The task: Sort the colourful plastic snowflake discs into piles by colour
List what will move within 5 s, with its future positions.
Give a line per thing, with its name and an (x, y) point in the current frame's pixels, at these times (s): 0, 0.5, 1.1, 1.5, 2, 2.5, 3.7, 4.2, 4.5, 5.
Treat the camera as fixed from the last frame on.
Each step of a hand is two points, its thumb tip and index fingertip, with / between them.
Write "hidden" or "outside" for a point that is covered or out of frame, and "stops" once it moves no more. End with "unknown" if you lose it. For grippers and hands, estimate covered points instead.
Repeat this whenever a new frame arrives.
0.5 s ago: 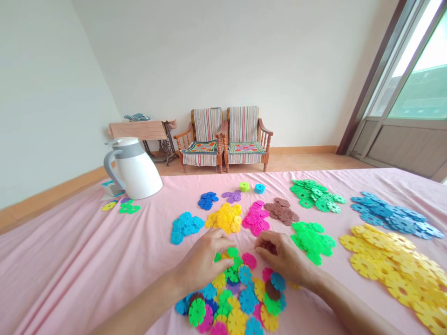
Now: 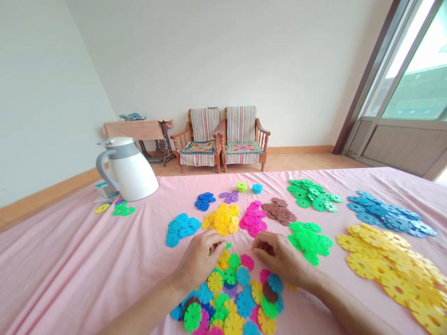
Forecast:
green snowflake disc: (228, 246) (237, 253) (301, 233) hidden hidden hidden hidden hidden hidden hidden
green snowflake disc: (235, 261) (235, 261) (235, 261) (235, 261) (239, 258) (294, 228) hidden hidden hidden hidden
light blue snowflake disc: hidden hidden hidden hidden hidden hidden (231, 257) (177, 221) hidden hidden
left hand: (225, 244)/(230, 249) (233, 250)/(239, 251) (216, 235)/(219, 240) (217, 235)/(219, 241) (216, 235)/(218, 240) (216, 235)/(218, 241) (224, 249)/(226, 252) (181, 219)/(182, 218) (209, 253)/(213, 253) (208, 255)/(212, 256)
right hand: (260, 250)/(257, 257) (245, 258)/(244, 256) (301, 234)/(302, 238) (242, 261)/(235, 253) (245, 257)/(243, 258) (298, 226)/(298, 231) (248, 263)/(246, 265) (259, 243)/(261, 250) stops

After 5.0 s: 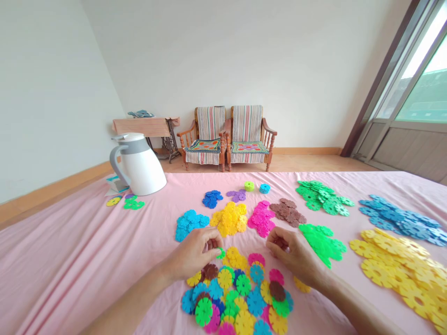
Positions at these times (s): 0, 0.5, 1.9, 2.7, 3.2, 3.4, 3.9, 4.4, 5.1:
green snowflake disc: (221, 253) (248, 261) hidden hidden hidden hidden hidden hidden hidden
green snowflake disc: (239, 274) hidden (288, 247) hidden hidden hidden hidden hidden hidden
green snowflake disc: (228, 272) (228, 272) (228, 272) (233, 272) (253, 262) (291, 244) hidden hidden hidden
yellow snowflake disc: (224, 279) (224, 279) (224, 279) (224, 279) (224, 279) (225, 277) (225, 273) (226, 270) (216, 260)
left hand: (218, 251)/(222, 252) (244, 260)/(245, 262) (232, 281)/(233, 269) (223, 274)/(231, 271) (236, 272)/(241, 267) (232, 267)/(238, 265) (229, 270)/(234, 267) (223, 277)/(232, 273) (216, 263)/(217, 263)
right hand: (269, 244)/(271, 251) (253, 262)/(252, 263) (291, 245)/(294, 250) (283, 242)/(281, 249) (264, 264)/(265, 270) (297, 246)/(302, 251) (292, 245)/(287, 247) (267, 273)/(255, 271) (271, 268)/(266, 270)

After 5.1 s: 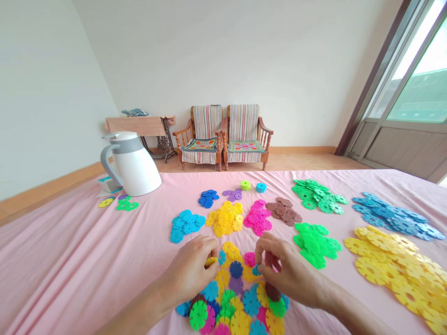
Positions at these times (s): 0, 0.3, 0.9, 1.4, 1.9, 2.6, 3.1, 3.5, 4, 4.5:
light blue snowflake disc: (221, 257) (221, 257) (233, 252) (225, 245) (182, 220) hidden hidden hidden hidden hidden
light blue snowflake disc: (256, 270) (254, 262) (243, 261) (228, 247) (183, 222) hidden hidden hidden hidden hidden
dark blue snowflake disc: (236, 269) (236, 269) (236, 269) (236, 269) (236, 269) (236, 270) (229, 238) (204, 199) hidden hidden
left hand: (212, 264)/(212, 264) (215, 265)/(217, 257) (228, 246)/(228, 258) (222, 244)/(219, 248) (187, 223)/(189, 219) (236, 278)/(244, 274) (226, 236)/(232, 239) (205, 199)/(206, 198) (203, 239)/(206, 242) (199, 260)/(198, 260)
right hand: (267, 268)/(262, 269) (266, 261)/(262, 263) (251, 259)/(251, 263) (249, 254)/(250, 263) (263, 241)/(265, 252) (263, 242)/(265, 251) (263, 242)/(265, 253) (264, 244)/(265, 252) (251, 276)/(242, 279) (245, 297)/(234, 286)

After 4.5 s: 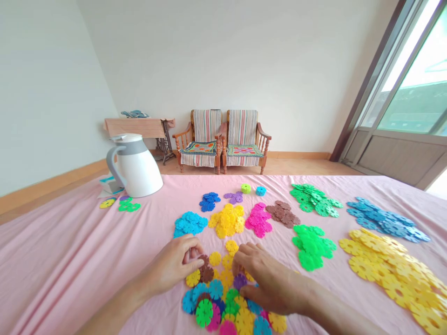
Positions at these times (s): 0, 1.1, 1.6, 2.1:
brown snowflake disc: (203, 262) (203, 262) (203, 259) (280, 206)
left hand: (204, 259)/(202, 260) (186, 254)/(194, 258) stops
right hand: (250, 293)/(239, 283) (215, 248)/(209, 251) (206, 261)/(202, 261) (284, 205)/(281, 205)

